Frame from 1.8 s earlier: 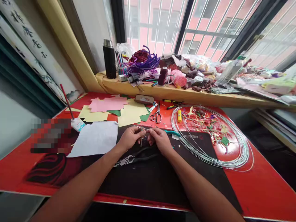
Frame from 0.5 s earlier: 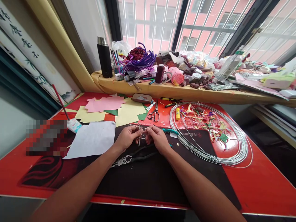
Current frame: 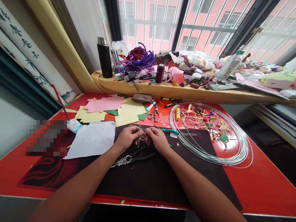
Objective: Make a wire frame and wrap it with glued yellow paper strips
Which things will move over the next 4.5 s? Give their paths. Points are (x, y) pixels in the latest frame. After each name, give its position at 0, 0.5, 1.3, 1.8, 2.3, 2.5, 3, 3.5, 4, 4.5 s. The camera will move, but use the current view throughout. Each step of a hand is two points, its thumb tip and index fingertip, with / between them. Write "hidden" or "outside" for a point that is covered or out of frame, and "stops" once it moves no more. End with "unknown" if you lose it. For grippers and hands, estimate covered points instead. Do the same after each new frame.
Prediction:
left hand: (146, 132)/(143, 134) (146, 131)/(142, 135) (145, 131)/(143, 135) (149, 138)/(148, 141) (149, 137)/(145, 143) (145, 132)/(141, 139) (139, 124)/(138, 126) (140, 124)/(141, 127) (136, 121)/(137, 124) (137, 121)/(138, 125)
right hand: (145, 128)/(145, 135) (145, 128)/(146, 135) (150, 125)/(147, 131) (145, 129)/(144, 132) (145, 130)/(144, 133) (144, 130)/(144, 134) (145, 129)/(143, 132) (146, 128)/(143, 134) (145, 128)/(143, 133) (141, 133)/(142, 137)

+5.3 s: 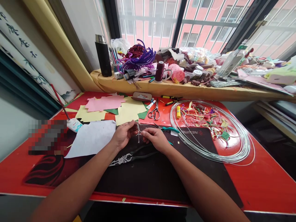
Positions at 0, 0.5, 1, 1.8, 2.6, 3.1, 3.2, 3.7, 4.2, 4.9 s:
small bent wire frame: (139, 131) (139, 131) (128, 123) (129, 122) (135, 128) (136, 129) (135, 129) (137, 128) (137, 129) (136, 131)
black-handled pliers: (132, 157) (132, 157) (132, 157) (141, 136) (149, 122) stops
left hand: (136, 120)/(138, 123) (137, 120)/(138, 123) (125, 114)/(127, 115) (123, 112)/(126, 115) (133, 117)/(135, 123) (134, 118)/(136, 124) (134, 118)/(136, 123) stops
right hand: (141, 132)/(142, 137) (141, 132)/(142, 136) (133, 147)/(133, 143) (138, 139)/(139, 132) (149, 126)/(143, 123) (147, 126)/(144, 124) (144, 128)/(142, 125) (141, 129)/(140, 131) (141, 131)/(140, 133) (139, 133)/(139, 136)

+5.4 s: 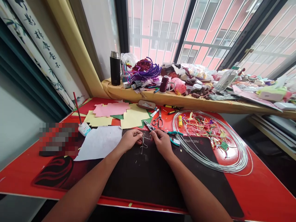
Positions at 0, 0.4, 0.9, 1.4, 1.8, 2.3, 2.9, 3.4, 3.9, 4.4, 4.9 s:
left hand: (144, 134)/(143, 135) (142, 136)/(142, 138) (146, 148)/(146, 137) (146, 149)/(146, 137) (146, 147)/(150, 130) (148, 145)/(148, 124) (149, 143)/(148, 143) (149, 144)/(146, 147) (148, 142)/(146, 144) (149, 143)/(146, 145) (151, 144)/(146, 145)

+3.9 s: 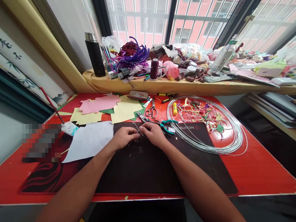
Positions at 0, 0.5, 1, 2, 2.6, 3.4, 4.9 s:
small bent wire frame: (138, 133) (137, 133) (137, 134) (135, 132) (135, 136) (136, 138) (137, 138)
left hand: (141, 135)/(139, 137) (142, 135)/(140, 138) (144, 136)/(139, 138) (138, 134)/(133, 140) (127, 122)/(126, 125) (130, 130)/(132, 132) (135, 130)/(134, 132)
right hand: (140, 127)/(141, 132) (140, 127)/(140, 131) (143, 122)/(141, 126) (142, 123)/(140, 127) (142, 123)/(141, 128) (142, 127)/(141, 129) (140, 131)/(139, 131)

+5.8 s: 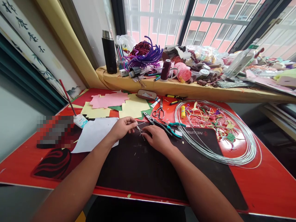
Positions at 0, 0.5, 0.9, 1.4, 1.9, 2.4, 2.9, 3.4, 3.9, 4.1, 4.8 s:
small bent wire frame: (140, 129) (132, 119) (128, 114) (129, 118) (127, 123) (127, 127) (125, 127) (122, 133) (125, 119) (125, 120) (130, 115)
black-handled pliers: (154, 121) (154, 121) (152, 123) (154, 124) (143, 126) (142, 127) (140, 127) (140, 136) (145, 124) stops
left hand: (139, 124)/(137, 125) (130, 114)/(128, 115) (126, 114)/(124, 113) (129, 120)/(125, 116) (132, 112)/(133, 118) (134, 115)/(131, 123) (134, 116)/(132, 122) (137, 120)/(137, 123) (129, 113)/(128, 113) (127, 111)/(126, 115) (133, 116)/(126, 117)
right hand: (142, 134)/(142, 131) (149, 125)/(147, 124) (151, 130)/(153, 121) (155, 130)/(154, 126) (144, 132)/(144, 129) (144, 134)/(142, 131) (141, 137)/(140, 125) (135, 142)/(134, 144) (139, 126)/(139, 125) (138, 129)/(139, 129) (139, 130)/(139, 130)

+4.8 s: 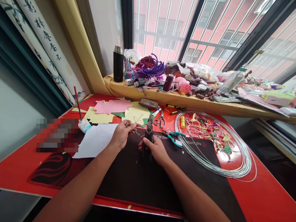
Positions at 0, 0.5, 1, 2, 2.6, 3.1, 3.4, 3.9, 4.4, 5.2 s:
small bent wire frame: (136, 123) (139, 121) (139, 123) (139, 125) (139, 125) (139, 125) (139, 125) (139, 125) (139, 125) (145, 124)
black-handled pliers: (149, 133) (146, 136) (145, 138) (145, 138) (144, 137) (145, 137) (144, 136) (144, 137) (145, 137) (150, 137)
left hand: (138, 124)/(131, 125) (138, 124)/(132, 126) (138, 125)/(134, 127) (137, 127)/(136, 129) (136, 127)/(136, 129) (136, 127)/(136, 129) (136, 127)/(135, 129) (137, 127)/(136, 130) (137, 127)/(135, 129) (144, 130)/(149, 131)
right hand: (143, 138)/(142, 138) (142, 140)/(140, 141) (142, 142)/(138, 141) (142, 142)/(139, 141) (141, 142)/(140, 143) (141, 142)/(140, 143) (141, 142)/(139, 143) (140, 141)/(140, 143) (141, 140)/(140, 143) (147, 136)/(143, 140)

